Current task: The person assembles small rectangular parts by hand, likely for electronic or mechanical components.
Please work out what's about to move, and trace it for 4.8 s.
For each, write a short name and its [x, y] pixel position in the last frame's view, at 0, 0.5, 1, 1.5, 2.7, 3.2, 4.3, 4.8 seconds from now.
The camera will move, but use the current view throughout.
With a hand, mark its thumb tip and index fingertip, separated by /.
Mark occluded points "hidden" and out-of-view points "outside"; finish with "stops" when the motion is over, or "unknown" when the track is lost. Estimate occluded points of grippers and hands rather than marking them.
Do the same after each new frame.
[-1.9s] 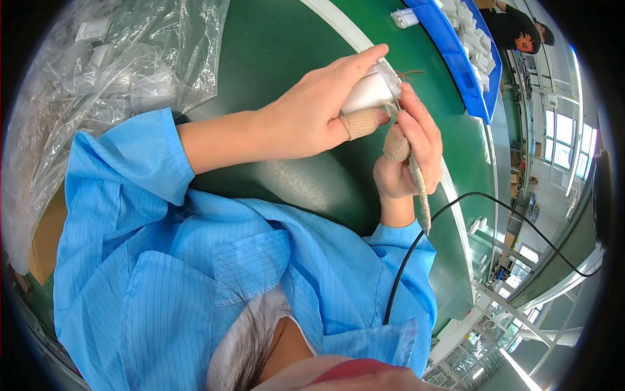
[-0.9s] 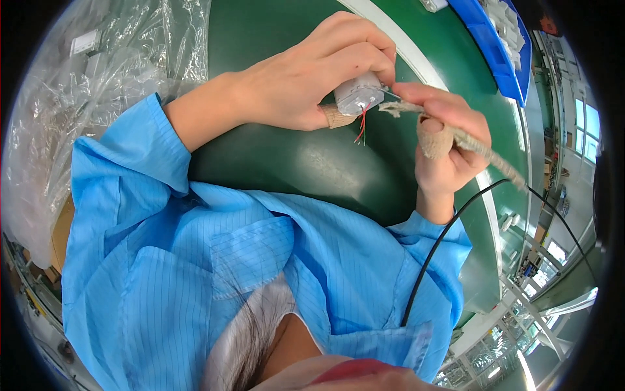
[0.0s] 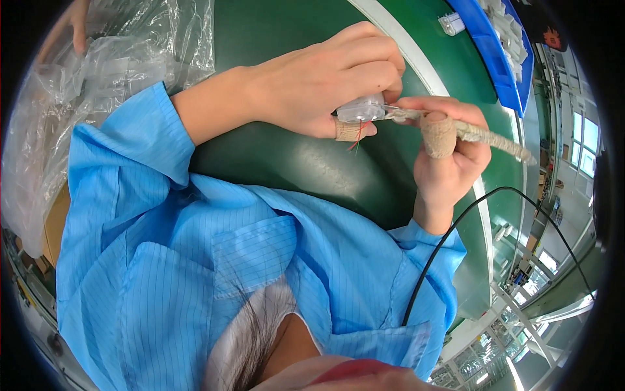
tape-wrapped pointed tool: [461, 130] [440, 98] [439, 107] [347, 140] stops
white wired module in clear case: [361, 107] [362, 106] [367, 69] [374, 78] [374, 78] [378, 62] [375, 81] [372, 81]
left hand: [359, 123]/[388, 102] [367, 136]/[394, 96] [379, 108]/[390, 62] [374, 110]/[411, 75] [376, 99]/[379, 75] [376, 78]/[397, 42] [353, 100]/[388, 48] [354, 118]/[390, 50]
right hand: [424, 117]/[428, 102] [444, 102]/[428, 91] [422, 102]/[408, 120] [391, 85]/[375, 46] [389, 92]/[396, 61] [449, 69]/[374, 46] [345, 100]/[393, 44] [344, 120]/[392, 46]

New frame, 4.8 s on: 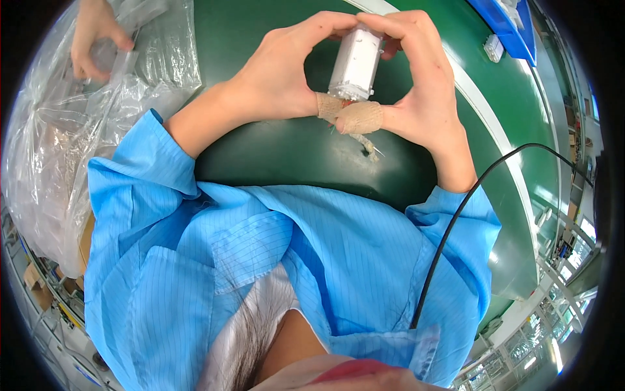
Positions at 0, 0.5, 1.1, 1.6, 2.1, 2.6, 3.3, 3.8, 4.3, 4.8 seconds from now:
white wired module in clear case: [355, 65] [358, 70] [364, 62] [367, 60] [356, 62] [359, 60] [342, 43] [320, 25] outside [447, 38]
left hand: [351, 108]/[365, 26] [355, 110]/[367, 30] [361, 95]/[364, 27] [360, 88]/[358, 28] [356, 100]/[358, 31] [350, 90]/[352, 30] [340, 81]/[341, 16] [319, 55]/outside [321, 55]/outside [317, 67]/[328, 38]
right hand: [337, 112]/[359, 20] [345, 115]/[356, 24] [348, 117]/[360, 20] [337, 103]/[359, 19] [342, 106]/[350, 22] [329, 96]/[349, 20] [341, 70]/[334, 9] [316, 66]/outside [383, 4]/outside [345, 20]/[342, 6]

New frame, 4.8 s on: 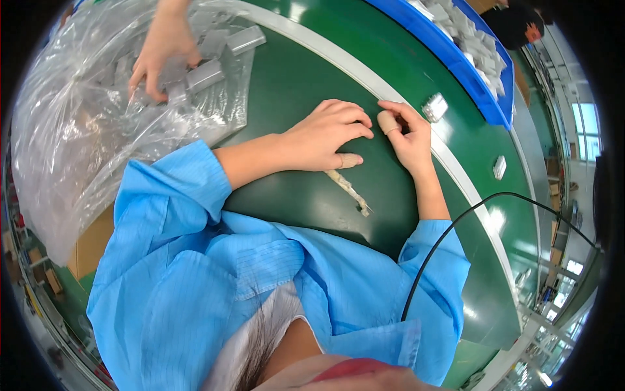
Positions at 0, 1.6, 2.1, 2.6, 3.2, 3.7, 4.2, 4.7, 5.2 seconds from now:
white wired module: hidden outside outside outside [318, 7] [334, 60] [398, 65] [374, 81] [361, 82]
clear plastic case: hidden hidden hidden [244, 36] [270, 46] [306, 73] [326, 71] [330, 87] [332, 86]
left hand: [356, 160]/[370, 137] [397, 209]/[414, 174] [158, 161]/[169, 131] [76, 84]/[80, 62] [263, 57]/[275, 25] [315, 78]/[324, 70] [317, 57]/[334, 54] [334, 99]/[343, 78] [344, 99]/[348, 77]
right hand: [380, 119]/[379, 106] [460, 201]/[490, 151] unknown

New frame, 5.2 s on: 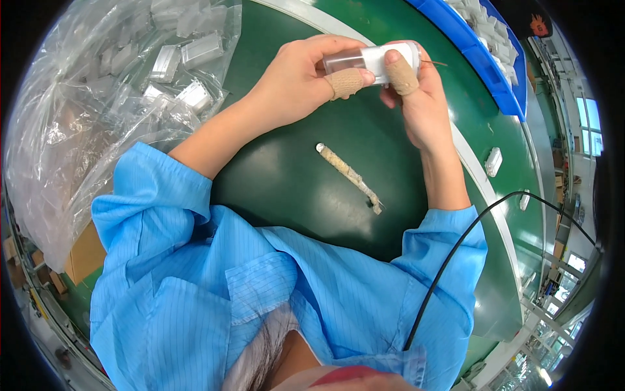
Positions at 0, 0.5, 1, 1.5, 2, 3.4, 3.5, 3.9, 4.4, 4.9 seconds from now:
tape-wrapped pointed tool: [350, 175] [350, 175] [350, 175] [327, 219] [425, 73] [438, 155] [374, 192] stops
white wired module: [391, 62] [387, 64] [372, 82] [352, 64] [354, 74] [347, 54] [352, 62] [364, 74] [368, 84] [368, 91]
clear plastic case: [352, 65] [374, 68] [371, 86] [353, 65] [358, 75] [349, 56] [352, 66] [357, 75] [361, 84] [361, 91]
left hand: [366, 80]/[370, 55] [362, 111]/[378, 34] [367, 134]/[398, 49] [358, 102]/[367, 46] [362, 111]/[374, 58] [349, 101]/[368, 22] [347, 110]/[372, 18] [360, 111]/[377, 49] [363, 100]/[371, 73] [360, 107]/[375, 79]
right hand: [393, 51]/[383, 53] [423, 46]/[376, 50] [413, 55]/[353, 55] [345, 214]/[346, 207] [441, 71]/[422, 60] [419, 153]/[410, 146] [391, 152]/[370, 139] [381, 90]/[388, 63] [386, 98]/[392, 73] [387, 103]/[390, 75]

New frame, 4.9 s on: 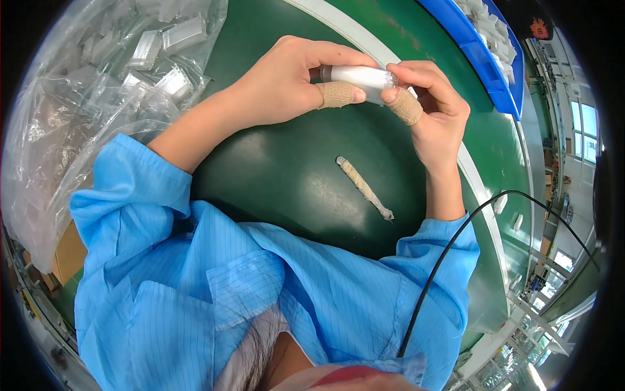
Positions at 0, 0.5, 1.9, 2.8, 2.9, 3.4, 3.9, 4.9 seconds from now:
white wired module: [363, 80] [378, 74] [373, 111] [358, 99] [356, 96] [355, 88] [361, 85] [414, 36]
clear plastic case: [354, 80] [372, 73] [373, 111] [358, 99] [356, 96] [355, 88] [361, 85] [414, 36]
left hand: [353, 97]/[370, 68] [357, 93]/[359, 54] [350, 147]/[376, 69] [351, 128]/[368, 63] [348, 125]/[367, 62] [347, 122]/[365, 54] [351, 123]/[364, 54] [187, 35]/[183, 9]
right hand: [382, 94]/[388, 64] [425, 51]/[350, 42] [340, 140]/[377, 65] [344, 121]/[368, 61] [343, 121]/[367, 61] [357, 122]/[369, 56] [364, 108]/[366, 55] [418, 34]/[423, 40]

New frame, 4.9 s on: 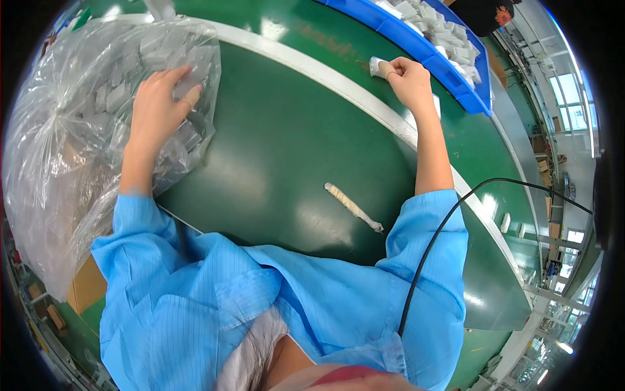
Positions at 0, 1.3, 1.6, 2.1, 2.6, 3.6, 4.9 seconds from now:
white wired module: [379, 67] [407, 85] stops
clear plastic case: [379, 67] [407, 85] stops
clear plastic case: hidden [325, 92] [322, 87] [315, 68] [314, 87] [322, 104] [347, 116]
white wired module: hidden hidden [407, 4] [346, 82] [368, 79] [364, 87] [348, 111]
left hand: [192, 89]/[186, 67] [324, 104]/[331, 93] [321, 99]/[330, 88] [309, 67]/[331, 59] [312, 101]/[321, 75] [325, 115]/[337, 90] [340, 156]/[360, 82]
right hand: [384, 64]/[390, 67] [391, 19]/[393, 13] [403, 12]/[406, 11] [334, 86]/[340, 64] [364, 89]/[373, 64] [357, 89]/[357, 76] [376, 85]/[326, 92]

